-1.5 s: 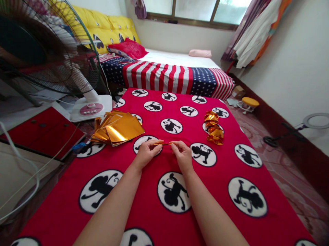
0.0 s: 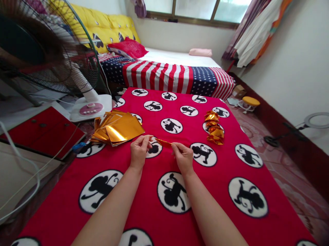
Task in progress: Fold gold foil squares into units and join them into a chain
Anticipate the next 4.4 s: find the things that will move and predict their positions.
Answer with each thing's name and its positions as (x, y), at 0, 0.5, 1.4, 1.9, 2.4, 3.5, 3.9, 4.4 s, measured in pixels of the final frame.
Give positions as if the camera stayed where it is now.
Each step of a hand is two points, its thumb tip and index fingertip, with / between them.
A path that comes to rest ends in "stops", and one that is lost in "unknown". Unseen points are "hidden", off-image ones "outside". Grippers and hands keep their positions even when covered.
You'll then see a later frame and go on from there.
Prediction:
left hand: (149, 137)/(153, 137) (159, 142)/(159, 139) (160, 147)/(161, 149) (157, 146)/(157, 149) (159, 145)/(158, 149) (162, 142)/(160, 149) stops

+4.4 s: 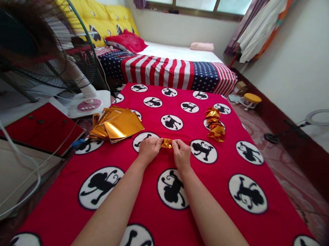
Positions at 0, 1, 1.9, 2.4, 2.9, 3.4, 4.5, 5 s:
right hand: (175, 142)/(171, 146) (173, 142)/(171, 147) (173, 142)/(171, 147) (173, 142)/(171, 146) (174, 142)/(172, 147) (174, 141)/(172, 146) (173, 141)/(172, 149) (178, 139)/(174, 137)

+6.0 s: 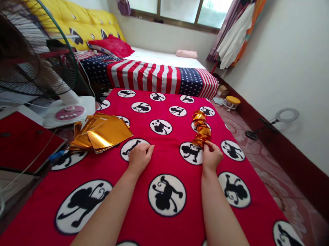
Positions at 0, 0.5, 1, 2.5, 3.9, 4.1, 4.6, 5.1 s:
folded gold foil unit: (198, 142) (207, 140) (207, 143) stops
folded gold foil unit: (198, 115) (198, 115) (198, 115) (198, 115) (189, 110) (190, 111) (189, 109) (188, 109)
right hand: (207, 144)/(206, 142) (216, 147)/(218, 138) (212, 136)/(212, 125) (212, 129)/(212, 122) (193, 108)/(191, 109) (198, 107)/(196, 104) (190, 116)/(189, 112) (182, 115)/(184, 115)

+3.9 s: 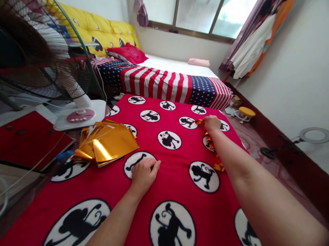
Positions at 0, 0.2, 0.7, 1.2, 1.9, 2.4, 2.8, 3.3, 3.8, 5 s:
gold foil square with white back: hidden hidden hidden hidden hidden (119, 138) (117, 138) (153, 156) (158, 154) (164, 171)
left hand: (159, 161)/(156, 170) (159, 161)/(156, 171) (159, 162)/(156, 171) (159, 161)/(156, 171) (151, 157)/(152, 159) (126, 146)/(112, 137) (123, 147)/(118, 139) (147, 160)/(154, 156) (151, 165)/(158, 160) (149, 171)/(163, 163)
right hand: (205, 121)/(203, 121) (211, 121)/(209, 116) (202, 130)/(201, 126) (192, 127)/(195, 128) (162, 166)/(162, 159) (158, 173)/(158, 165) (159, 174)/(158, 165) (174, 170)/(175, 157) (171, 170)/(167, 160) (151, 209)/(150, 198)

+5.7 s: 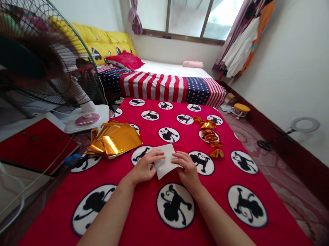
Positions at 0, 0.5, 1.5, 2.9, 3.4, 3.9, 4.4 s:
gold foil square with white back: (166, 161) (165, 156) (164, 159) (162, 152) (163, 154) stops
left hand: (152, 166)/(167, 159) (160, 157)/(159, 163) (158, 155)/(156, 157) (160, 155)/(155, 148) (157, 152)/(157, 155) (156, 150)/(155, 156) (155, 151)/(154, 156)
right hand: (179, 167)/(171, 163) (171, 157)/(171, 160) (175, 152)/(173, 157) (169, 155)/(171, 152) (174, 152)/(173, 159) (173, 153)/(172, 157) (172, 153)/(173, 160)

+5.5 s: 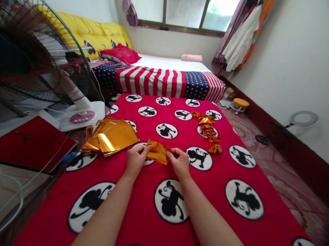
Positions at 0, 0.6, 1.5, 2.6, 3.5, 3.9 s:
left hand: (151, 147)/(149, 153) (151, 147)/(149, 153) (148, 145)/(147, 154) (150, 149)/(149, 156) (155, 152)/(149, 157) (154, 152)/(149, 158)

